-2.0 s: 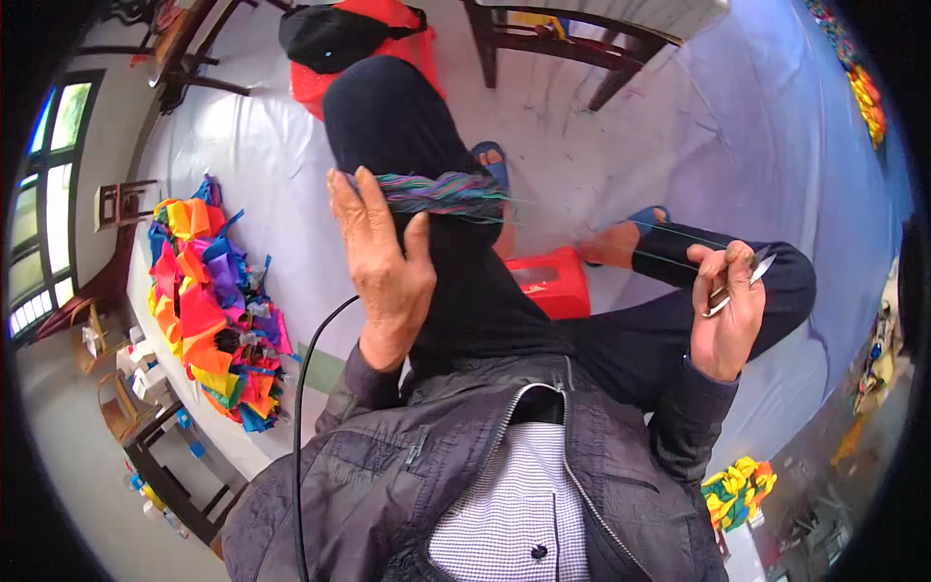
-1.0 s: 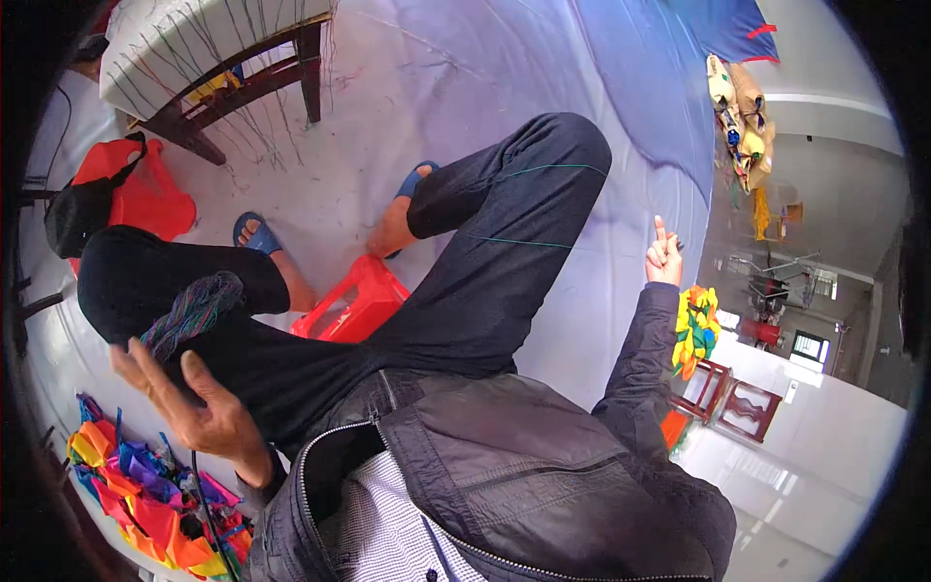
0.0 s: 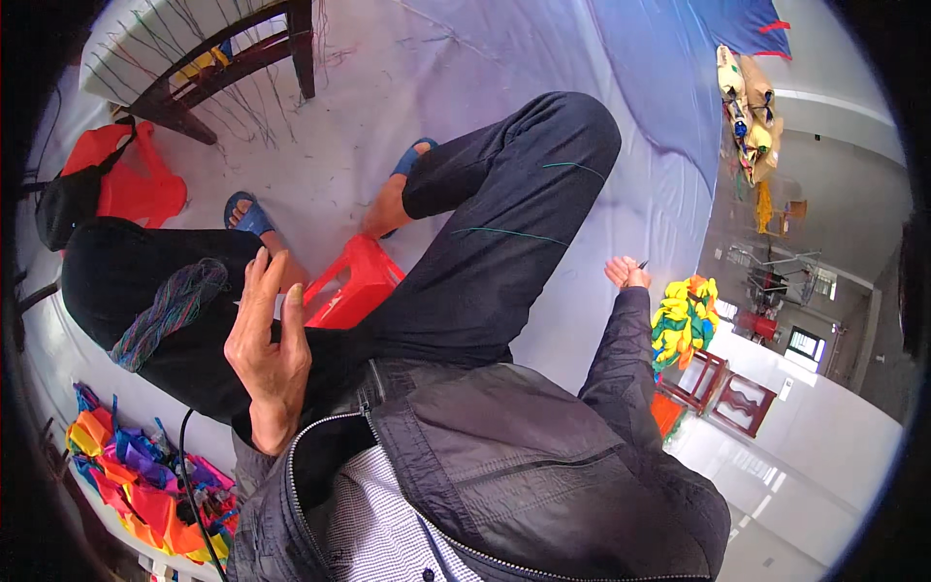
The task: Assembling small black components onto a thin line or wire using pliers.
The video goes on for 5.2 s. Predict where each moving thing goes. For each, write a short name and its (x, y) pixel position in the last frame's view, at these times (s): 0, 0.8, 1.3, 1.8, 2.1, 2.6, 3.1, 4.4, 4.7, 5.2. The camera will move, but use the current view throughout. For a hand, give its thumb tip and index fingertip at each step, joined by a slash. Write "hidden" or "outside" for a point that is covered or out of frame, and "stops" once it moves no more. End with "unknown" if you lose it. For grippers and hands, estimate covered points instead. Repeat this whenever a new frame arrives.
black thread snips: (643, 265) (596, 262) (521, 258) (597, 249) (608, 254) (561, 243) (561, 241) (513, 208) (501, 209) (491, 209)
green thread strand: (538, 237) (495, 227) (492, 227) (569, 220) (570, 217) (574, 165) (575, 165) (569, 180) stops
right hand: (633, 256)/(628, 256) (534, 236)/(534, 220) (523, 239)/(515, 231) (586, 222)/(593, 216) (588, 228)/(596, 214) (557, 221)/(552, 208) (555, 216)/(551, 209) (469, 199)/(474, 202) (457, 205)/(460, 206) (448, 207)/(451, 209)

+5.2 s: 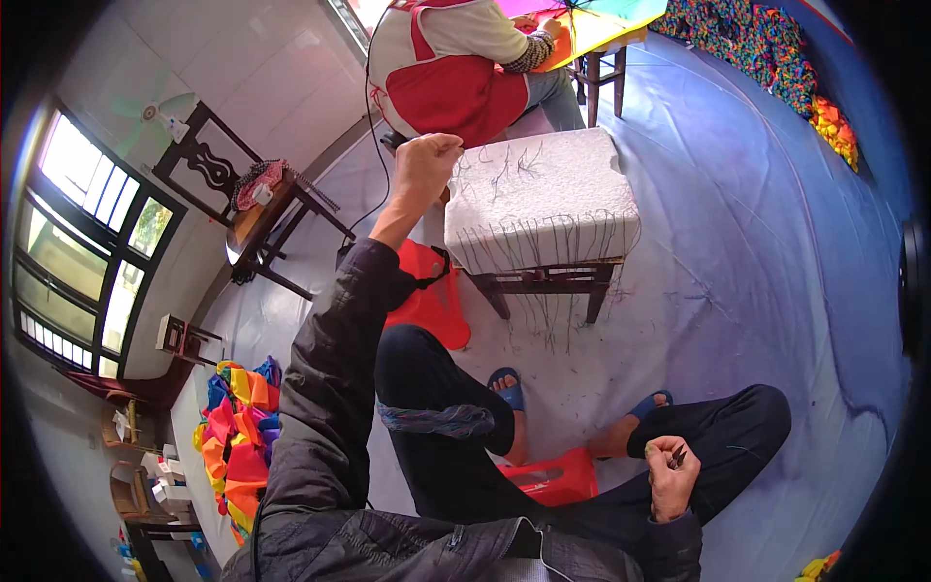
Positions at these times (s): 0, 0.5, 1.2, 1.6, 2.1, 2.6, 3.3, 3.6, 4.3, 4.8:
black thread snips: (678, 457) (675, 457) (677, 459) (676, 460) (675, 459) (676, 458) (677, 458) (677, 457) (674, 468) (674, 477)
left hand: (459, 147)/(457, 139) (495, 163)/(489, 156) (496, 170)/(488, 165) (489, 155)/(479, 151) (473, 138)/(471, 140) (503, 260)/(499, 258) (494, 179)/(490, 175) (485, 164)/(480, 164) (532, 257)/(534, 255) (613, 443)/(621, 431)

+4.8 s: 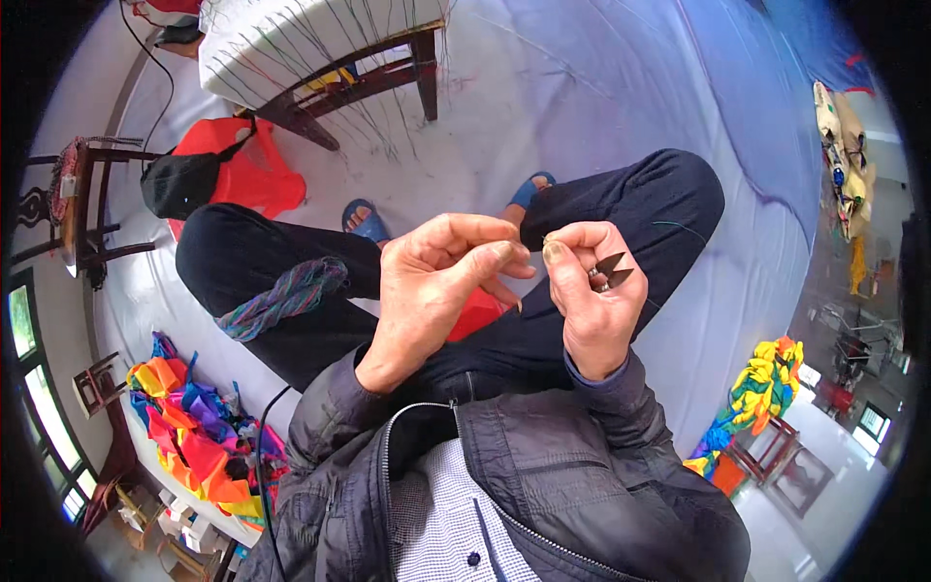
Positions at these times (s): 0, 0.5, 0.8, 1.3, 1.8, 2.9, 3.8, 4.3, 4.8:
black thread snips: (607, 274) (576, 276) (565, 267) (552, 269) (541, 267) (538, 271) (539, 272) stops
right hand: (553, 246)/(555, 242) (535, 243)/(544, 246) (529, 239)/(536, 242) (522, 240)/(528, 239) (503, 240)/(522, 236) stops

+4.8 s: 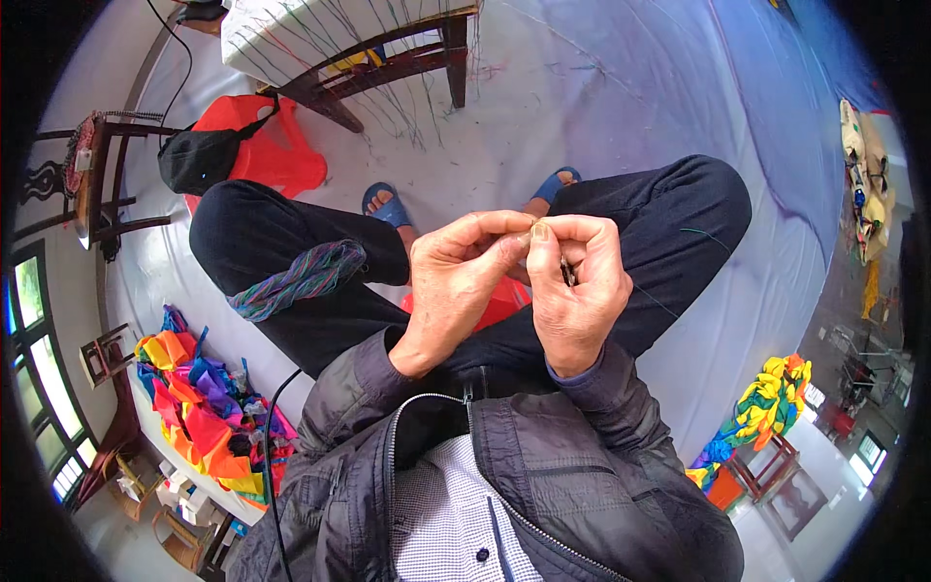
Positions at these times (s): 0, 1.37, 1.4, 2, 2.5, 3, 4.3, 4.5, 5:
black thread snips: (567, 271) (568, 269) (568, 269) (569, 261) (687, 282) (705, 247) (701, 234) (729, 241) (751, 239)
green thread strand: (701, 231) (698, 231) (698, 231) (698, 232) (616, 253) (643, 283) (632, 269) (632, 261) (652, 274)
sewing needle: hidden hidden hidden hidden (561, 270) (594, 323) (593, 319) (589, 312) (585, 312)
left hand: (522, 238)/(528, 219) (520, 241)/(527, 224) (520, 241)/(526, 223) (509, 233)/(515, 219) (537, 268)/(550, 256) (566, 319)/(580, 312) (560, 323)/(582, 311) (559, 318)/(577, 307) (560, 312)/(573, 307)
right hand: (530, 233)/(553, 230) (528, 235)/(548, 227) (529, 234)/(548, 226) (536, 227)/(545, 224) (654, 247)/(660, 245) (702, 240)/(703, 231) (702, 229)/(703, 230) (706, 229)/(707, 228) (719, 231)/(718, 228)

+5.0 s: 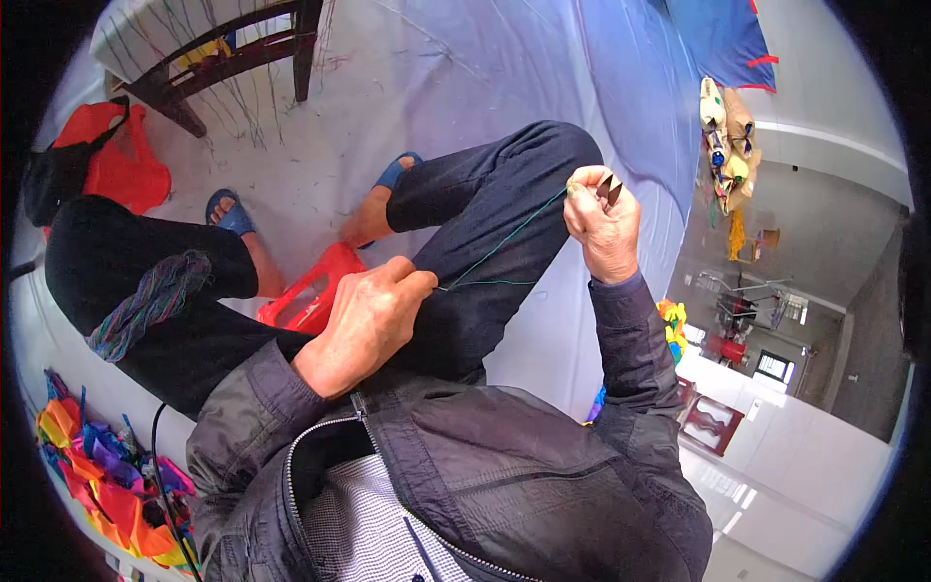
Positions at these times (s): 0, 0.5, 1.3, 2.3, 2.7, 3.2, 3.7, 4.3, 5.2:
black thread snips: (607, 192) (603, 197) (593, 217) (578, 217) (656, 235) (698, 242) (718, 234) (699, 231) (661, 226)
green thread strand: (506, 239) (503, 242) (527, 281) (523, 277) (588, 223) (623, 224) (652, 207) (638, 205) (588, 181)
left hand: (415, 293)/(428, 285) (425, 299)/(441, 286) (536, 224)/(536, 208) (513, 232)/(528, 219) (566, 232)/(594, 201) (609, 203)/(621, 196) (647, 187)/(654, 184) (636, 205)/(633, 206) (573, 166)/(572, 193)
right hand: (571, 188)/(570, 186) (570, 197)/(567, 197) (558, 213)/(550, 212) (545, 212)/(544, 215) (610, 216)/(613, 212) (648, 214)/(643, 207) (675, 208)/(664, 203) (658, 199)/(647, 193) (626, 192)/(606, 179)

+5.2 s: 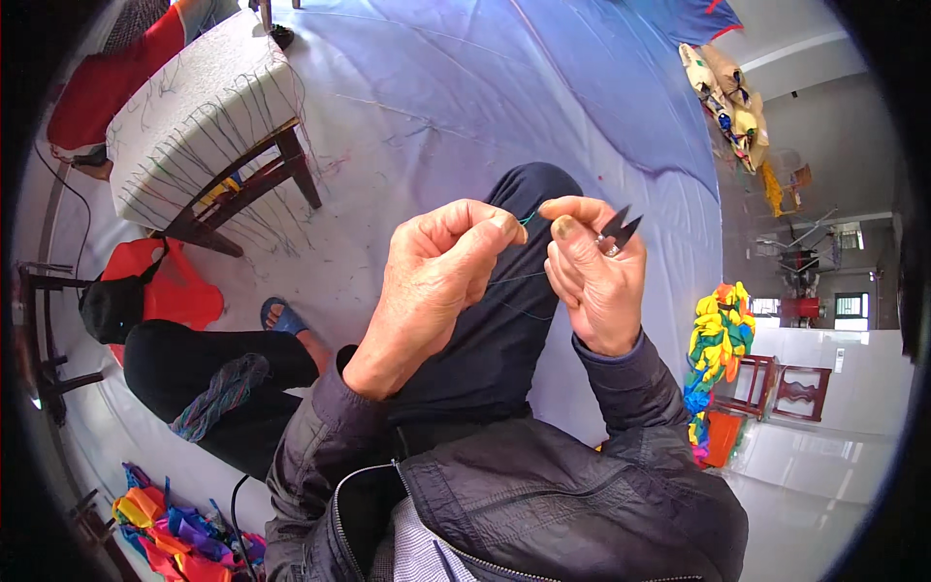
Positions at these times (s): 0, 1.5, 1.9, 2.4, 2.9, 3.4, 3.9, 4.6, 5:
black thread snips: (615, 233) (563, 242) (559, 250) (558, 255) (555, 259) (555, 257) (575, 261) (546, 275) (545, 273)
green thread strand: (527, 221) (486, 262) (483, 265) (483, 270) (482, 271) (484, 268) (478, 255) (478, 274) (478, 273)
left hand: (503, 216)/(515, 238) (461, 258)/(473, 276) (463, 261)/(474, 281) unknown
right hand: (567, 216)/(549, 210) (501, 250)/(495, 234) (495, 264)/(490, 247) (494, 264)/(489, 251) (496, 264)/(489, 254) (499, 259)/(492, 251) (509, 257)/(504, 225) (485, 266)/(489, 251) (487, 266)/(491, 251)

